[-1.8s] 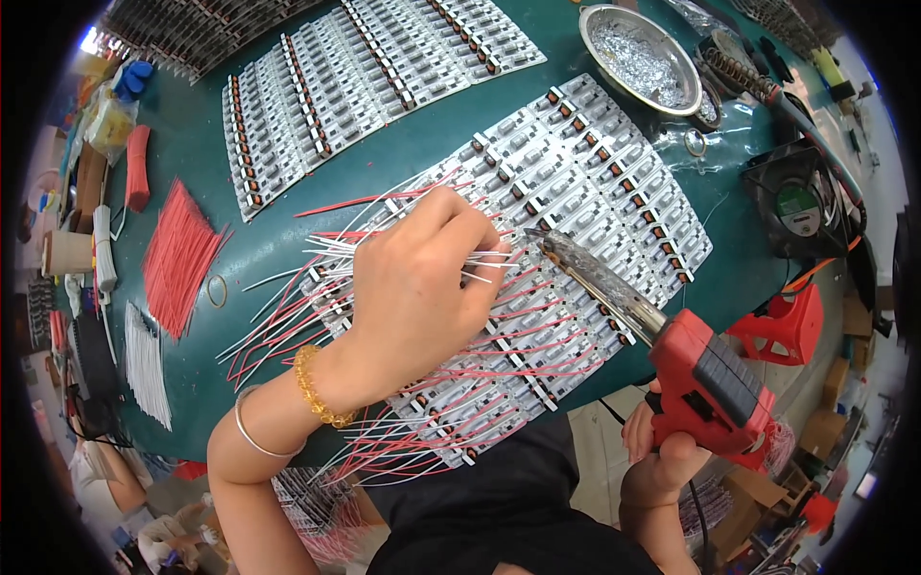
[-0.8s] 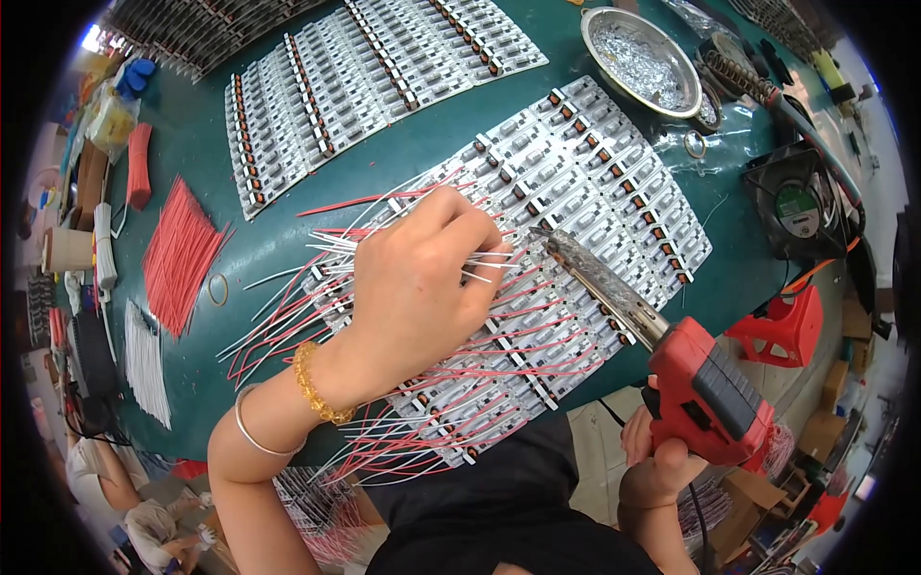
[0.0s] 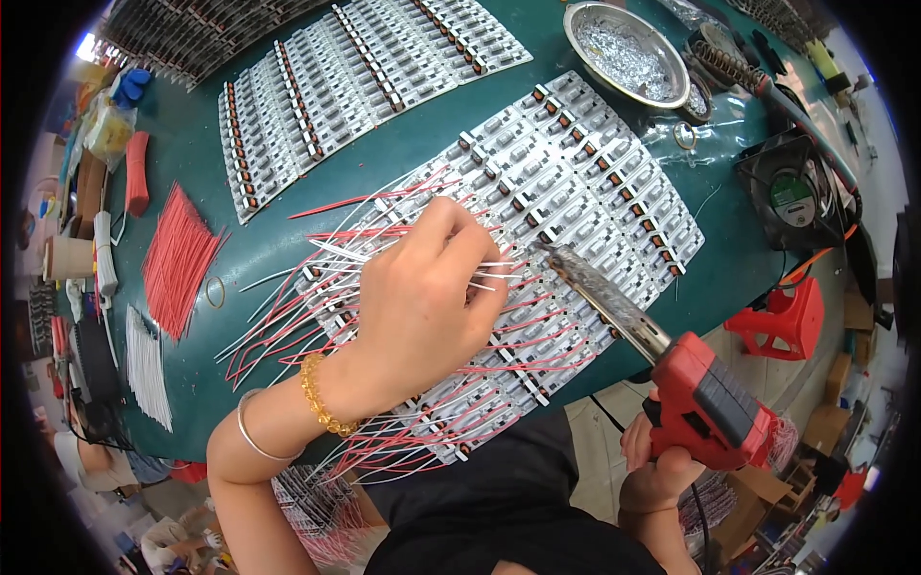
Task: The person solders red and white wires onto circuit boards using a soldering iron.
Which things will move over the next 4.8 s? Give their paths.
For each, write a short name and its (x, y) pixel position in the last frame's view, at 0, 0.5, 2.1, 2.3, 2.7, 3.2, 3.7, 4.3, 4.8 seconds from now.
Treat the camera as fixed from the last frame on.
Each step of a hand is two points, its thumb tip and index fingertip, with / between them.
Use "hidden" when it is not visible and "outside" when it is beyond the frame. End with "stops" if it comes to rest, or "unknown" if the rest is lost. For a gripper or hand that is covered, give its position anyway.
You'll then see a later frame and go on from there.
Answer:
red soldering gun: (699, 394) (688, 391) (701, 406) (698, 407) (700, 407) (716, 412) (718, 425) (699, 428) (714, 431)
small bunch of white wires: (472, 273) (478, 277) (498, 295) (500, 295) (500, 292) (468, 269) (502, 294) (516, 294) (511, 290)
left hand: (497, 267)/(483, 262) (496, 270)/(480, 262) (508, 292)/(500, 282) (508, 292)/(500, 282) (511, 289)/(498, 277) (468, 271)/(476, 256) (515, 299)/(510, 288) (517, 298)/(511, 293) (526, 301)/(515, 289)
right hand: (684, 466)/(652, 383) (662, 463)/(641, 403) (683, 478)/(646, 401) (673, 476)/(648, 398) (680, 476)/(649, 392) (695, 479)/(658, 397) (700, 492)/(670, 403) (669, 489)/(644, 418) (690, 498)/(660, 413)

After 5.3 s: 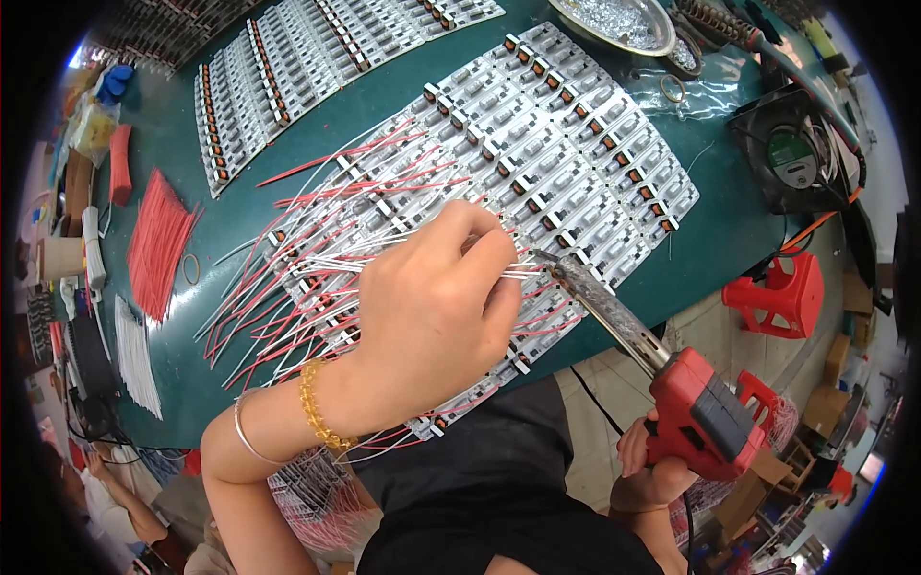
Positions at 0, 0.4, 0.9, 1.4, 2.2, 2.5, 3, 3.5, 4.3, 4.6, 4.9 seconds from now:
red soldering gun: (698, 405) (711, 413) (718, 408) (726, 424) (708, 437) (711, 436) (702, 438) (709, 445) (704, 445) (698, 439) (704, 449)
small bunch of white wires: (504, 269) (509, 271) (471, 258) (495, 274) (540, 280) (536, 279) (551, 293) (550, 289) (561, 300) (564, 300) (569, 305)
left hand: (501, 277)/(494, 267) (500, 277)/(496, 270) (483, 263)/(472, 257) (518, 288)/(507, 295) (519, 293)/(513, 300) (520, 288)/(510, 300) (530, 308)/(531, 306) (533, 300)/(528, 308) (543, 312)/(550, 313) (549, 308)/(547, 310) (551, 310)/(547, 311)
right hand: (675, 482)/(641, 397) (685, 489)/(656, 398) (692, 478)/(662, 388) (704, 488)/(675, 397) (650, 501)/(657, 426) (683, 497)/(664, 404) (686, 513)/(647, 420) (680, 510)/(660, 440) (681, 510)/(656, 426) (669, 504)/(668, 425) (656, 511)/(655, 441)

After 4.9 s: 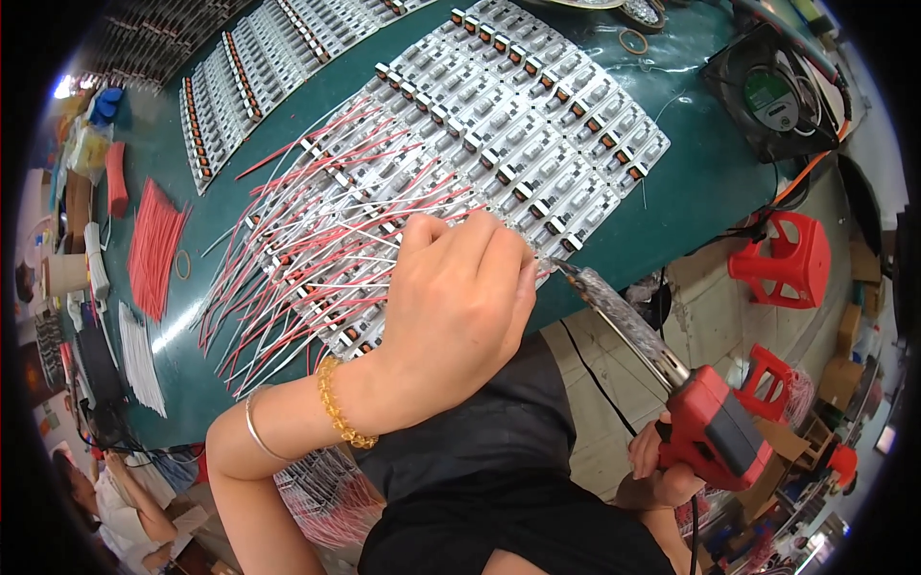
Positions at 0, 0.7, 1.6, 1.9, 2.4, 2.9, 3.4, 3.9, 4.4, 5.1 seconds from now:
red soldering gun: (709, 420) hidden (717, 235) (708, 218) (684, 230) (733, 200) (844, 186) (722, 74) (663, 67) (674, 92)
bunch of white wires: hidden hidden hidden hidden hidden (183, 296) (166, 232) (380, 54) (381, 69) (385, 72)
left hand: (519, 271)/(511, 270) (515, 266)/(513, 267) (399, 295)/(390, 287) (357, 229)/(356, 198) (323, 288)/(301, 254) (186, 300)/(182, 304) (170, 234)/(176, 245) (403, 49)/(389, 68) (403, 62)/(395, 84) (407, 65)/(391, 81)

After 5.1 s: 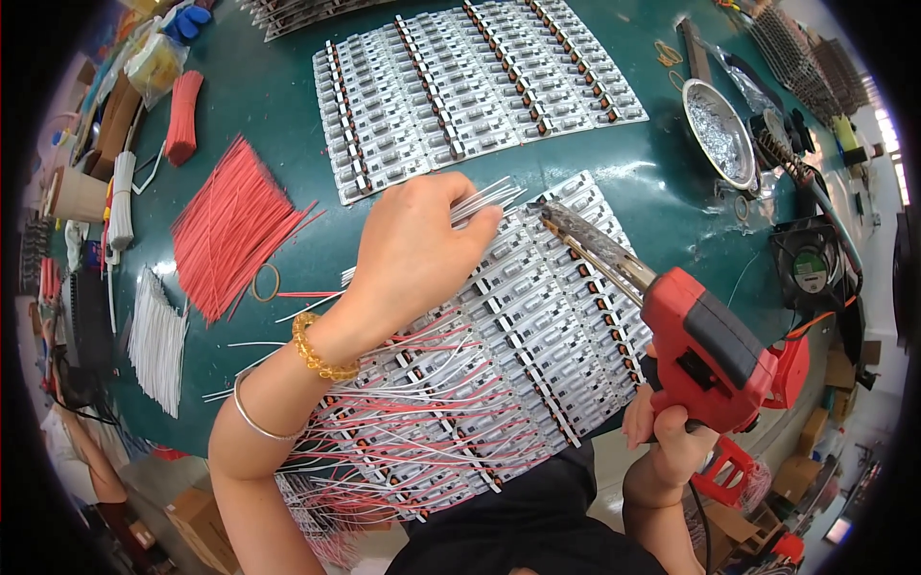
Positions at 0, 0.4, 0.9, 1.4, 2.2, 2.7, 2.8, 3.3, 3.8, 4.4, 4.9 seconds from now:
red soldering gun: (699, 341) (688, 341) (723, 368) (693, 352) (689, 355) (787, 365) (826, 359) (749, 366) (694, 371) (707, 383) (707, 396)
bunch of white wires: (463, 208) (464, 207) (449, 186) (482, 234) (490, 238) (490, 238) (483, 240) (470, 254) (474, 257) (477, 256) (499, 264)
left hand: (488, 214)/(465, 219) (488, 215)/(463, 220) (485, 189)/(460, 200) (496, 238)/(480, 241) (500, 239)/(484, 242) (505, 239)/(488, 239) (499, 241)/(484, 241) (499, 248)/(483, 251) (504, 256)/(476, 261) (506, 257)/(476, 258) (526, 268)/(507, 266)
right hand: (670, 411)/(658, 345) (668, 405)/(652, 344) (697, 443)/(675, 359) (672, 413)/(651, 356) (659, 418)/(647, 355) (756, 427)/(743, 349) (789, 375)/(773, 314) (728, 424)/(705, 345) (674, 436)/(645, 385) (681, 449)/(659, 376) (692, 463)/(662, 389)

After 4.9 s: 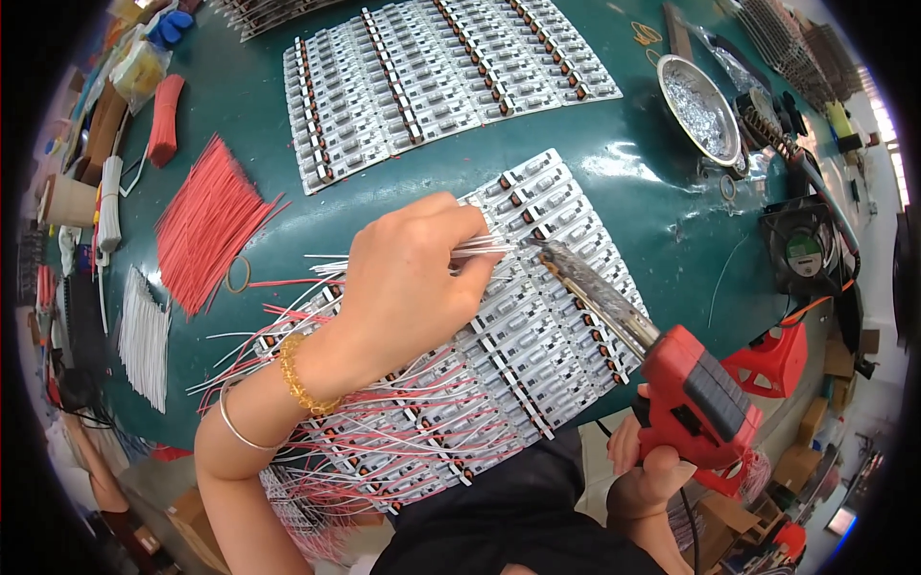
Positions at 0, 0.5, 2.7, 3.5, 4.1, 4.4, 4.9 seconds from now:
red soldering gun: (691, 390) (685, 397) (672, 406) (680, 408) (683, 414) (689, 412) (705, 425)
bunch of white wires: (460, 249) (479, 254) (485, 263) (482, 263) (480, 263) (480, 263) (490, 275)
left hand: (489, 252)/(470, 251) (485, 256)/(472, 255) (497, 271)/(482, 257) (492, 267)/(478, 256) unknown
right hand: (670, 463)/(644, 380) (642, 460)/(632, 391) (633, 466)/(621, 442) (640, 474)/(629, 416) (650, 484)/(634, 397) (659, 479)/(640, 392) (683, 486)/(655, 403)

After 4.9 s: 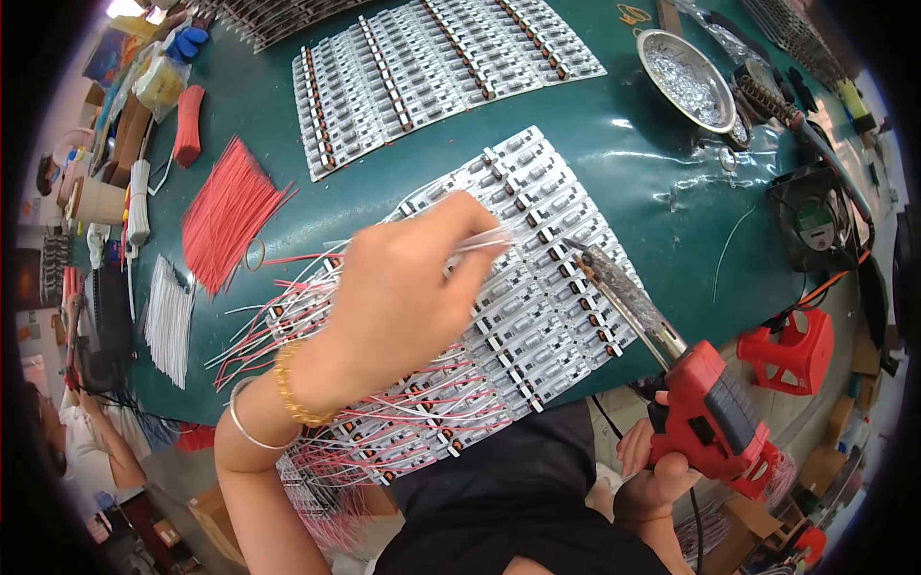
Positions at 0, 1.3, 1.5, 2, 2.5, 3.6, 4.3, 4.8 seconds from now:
red soldering gun: (708, 405) (699, 414) (688, 417) (688, 418) (624, 412) (672, 435) (672, 427) (681, 444)
bunch of white wires: (468, 243) (479, 269) (498, 268) (497, 271) (434, 233) (470, 275) (485, 280) (493, 282)
left hand: (471, 232)/(469, 225) (492, 270)/(486, 262) (501, 275)/(493, 270) (500, 276)/(491, 268) (425, 227)/(444, 214) (481, 276)/(476, 266) (496, 283)/(487, 277) (495, 289)/(483, 284)
right hand: (679, 471)/(658, 383) (659, 481)/(650, 391) (656, 479)/(641, 399) (650, 481)/(637, 428) (584, 472)/(614, 424) (625, 496)/(612, 435) (651, 490)/(628, 421) (652, 500)/(634, 428)

